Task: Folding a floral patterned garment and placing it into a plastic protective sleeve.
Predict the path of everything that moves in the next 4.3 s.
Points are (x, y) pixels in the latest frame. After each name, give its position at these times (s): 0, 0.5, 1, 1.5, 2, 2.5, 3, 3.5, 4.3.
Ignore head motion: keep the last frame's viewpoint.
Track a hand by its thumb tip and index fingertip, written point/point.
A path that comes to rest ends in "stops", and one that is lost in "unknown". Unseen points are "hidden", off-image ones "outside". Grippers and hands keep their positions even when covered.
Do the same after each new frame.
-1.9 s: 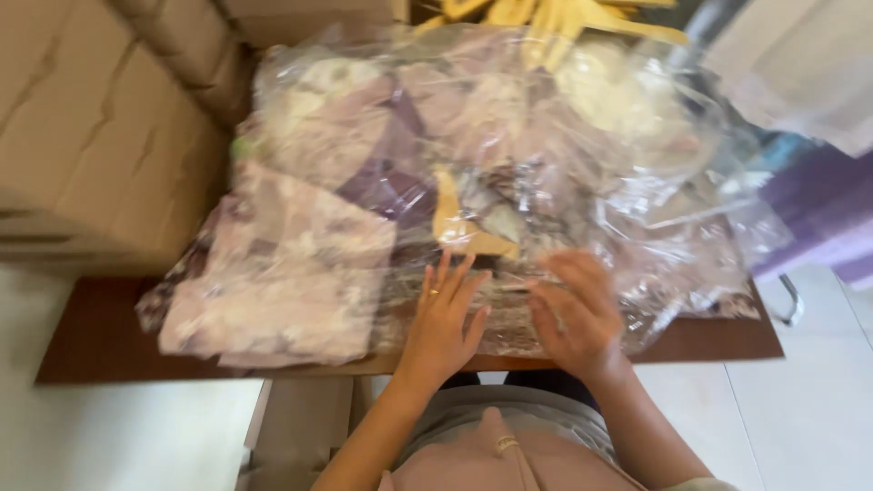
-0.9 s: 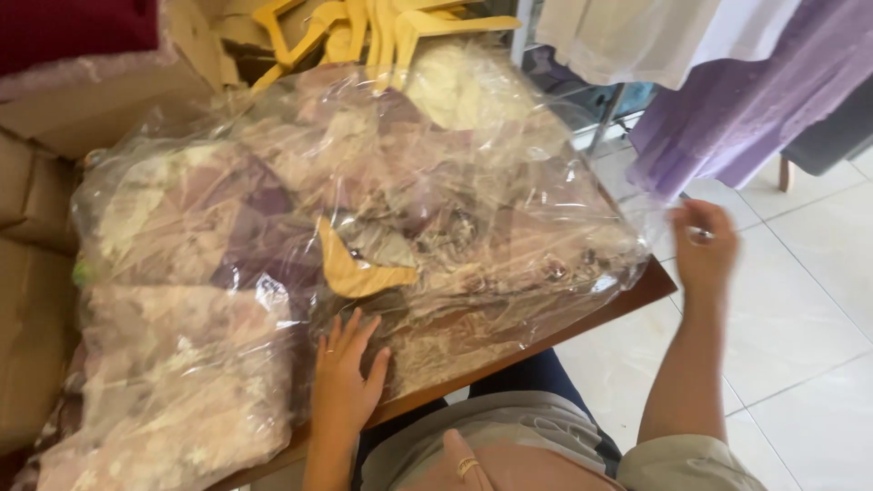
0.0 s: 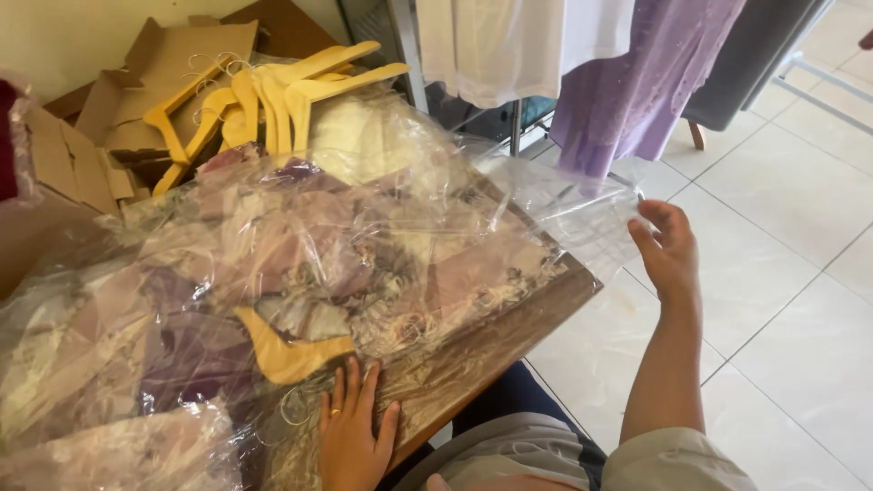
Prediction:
clear plastic garment sleeve: (327, 286) (346, 290) (360, 279) (356, 272) (342, 288) (336, 291) (343, 282) (346, 283) (359, 274)
left hand: (393, 403)/(374, 363) (390, 406)/(371, 370) (375, 411)/(358, 376) (365, 408)/(349, 375) (373, 373)/(369, 348) (387, 338)/(362, 297) (386, 340)/(365, 302) (386, 343)/(367, 307) (378, 325)/(368, 296)
right hand: (632, 226)/(645, 210) (669, 220)/(680, 221) (729, 213)/(721, 203) (706, 194)/(695, 210) (620, 175)/(636, 158) (551, 234)/(543, 217) (661, 129)/(662, 128) (547, 122)/(553, 110) (731, 88)/(709, 103)

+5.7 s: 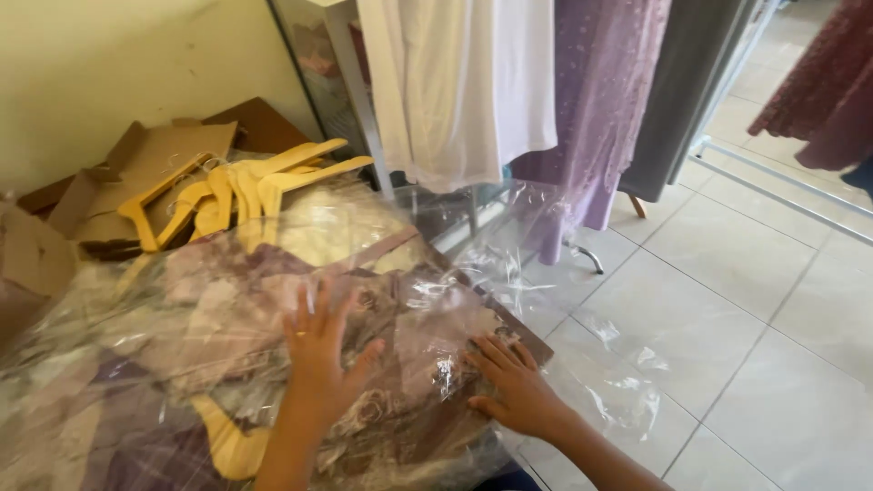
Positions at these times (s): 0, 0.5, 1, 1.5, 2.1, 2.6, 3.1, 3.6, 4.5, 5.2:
clear plastic garment sleeve: (348, 355) (337, 368) (335, 349) (330, 331) (310, 347) (284, 373) (295, 351) (314, 343) (290, 338) (310, 346)
left hand: (377, 342)/(349, 291) (310, 415)/(296, 374) (230, 467)/(212, 431) (153, 444)/(79, 451) (129, 431)/(25, 442) (93, 462)/outside (268, 418)/(234, 392) (270, 413)/(236, 386) (268, 414)/(257, 391) (279, 418)/(273, 390)
right hand: (473, 397)/(470, 349) (503, 325)/(512, 291) (452, 335)/(450, 300) (417, 409)/(404, 355) (403, 403)/(394, 366) (369, 355)/(365, 320) (332, 369)/(333, 327) (336, 366)/(334, 329) (330, 369)/(328, 335) (349, 372)/(343, 339)

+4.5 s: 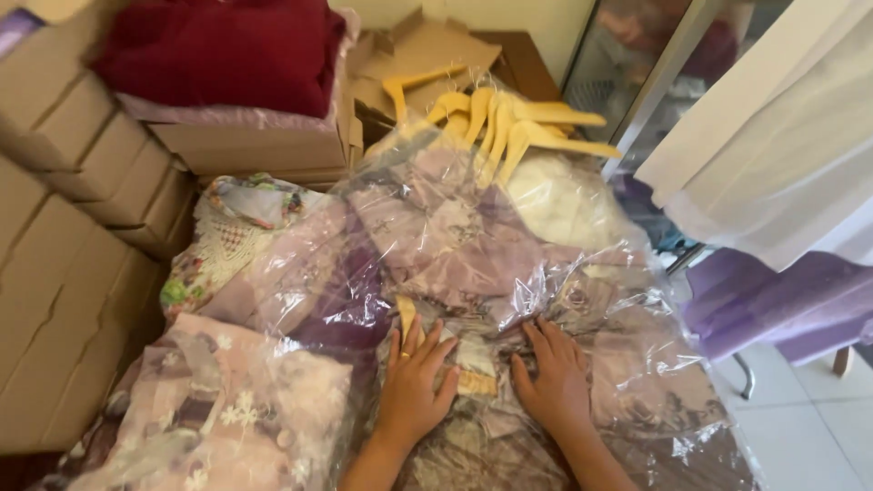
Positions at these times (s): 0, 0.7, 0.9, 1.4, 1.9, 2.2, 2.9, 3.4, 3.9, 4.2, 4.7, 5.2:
clear plastic garment sleeve: (498, 307) (504, 321) (522, 335) (508, 327) (537, 317) (540, 321) (525, 319) (527, 319) (526, 317) (530, 309) (544, 308) (542, 293)
left hand: (456, 369)/(453, 341) (459, 375)/(461, 346) (445, 408)/(455, 377) outside/(491, 442) (462, 427)/(463, 429) (457, 440)/(455, 455) (412, 397)/(416, 411) (399, 382)/(401, 395) (424, 370)/(425, 380) (448, 365)/(452, 365) (287, 360)/(307, 335) (295, 415)/(309, 315)
right hand: (516, 356)/(530, 322) (530, 368)/(538, 333) (600, 381)/(610, 350) (759, 467)/(710, 449) (824, 433)/(850, 453) (803, 327)/(869, 375) (782, 386)/(816, 396) (867, 379)/outside (643, 355)/(637, 315) (690, 338)/(690, 335) (544, 413)/(538, 359) (444, 387)/(437, 374)

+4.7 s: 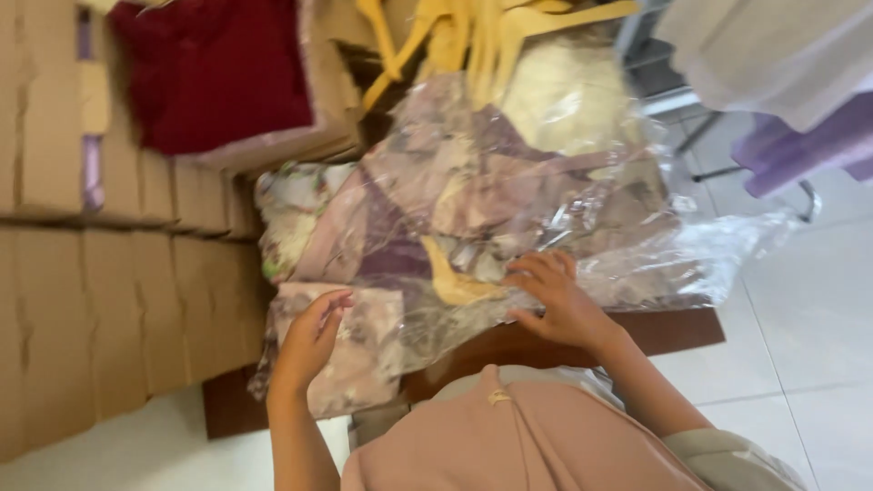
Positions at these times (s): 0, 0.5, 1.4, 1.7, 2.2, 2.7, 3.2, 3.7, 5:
clear plastic garment sleeve: (511, 239) (508, 227) (484, 228) (490, 224) (518, 213) (527, 213) (537, 218) (547, 252) (472, 209)
left hand: (341, 311)/(348, 291) (358, 338)/(346, 276) (347, 292)/(339, 288) (321, 303)/(311, 306) (412, 277)/(414, 260) (406, 278)/(397, 250) (396, 291)/(403, 277) (366, 295)/(369, 295) (339, 254)/(338, 243)
right hand: (515, 314)/(507, 281) (447, 307)/(441, 299) (452, 295)/(439, 276) (530, 285)/(528, 253) (542, 268)/(542, 238) (721, 239)/(745, 228) (730, 250)/(755, 256) (811, 237)/(824, 231) (510, 187)/(511, 198)

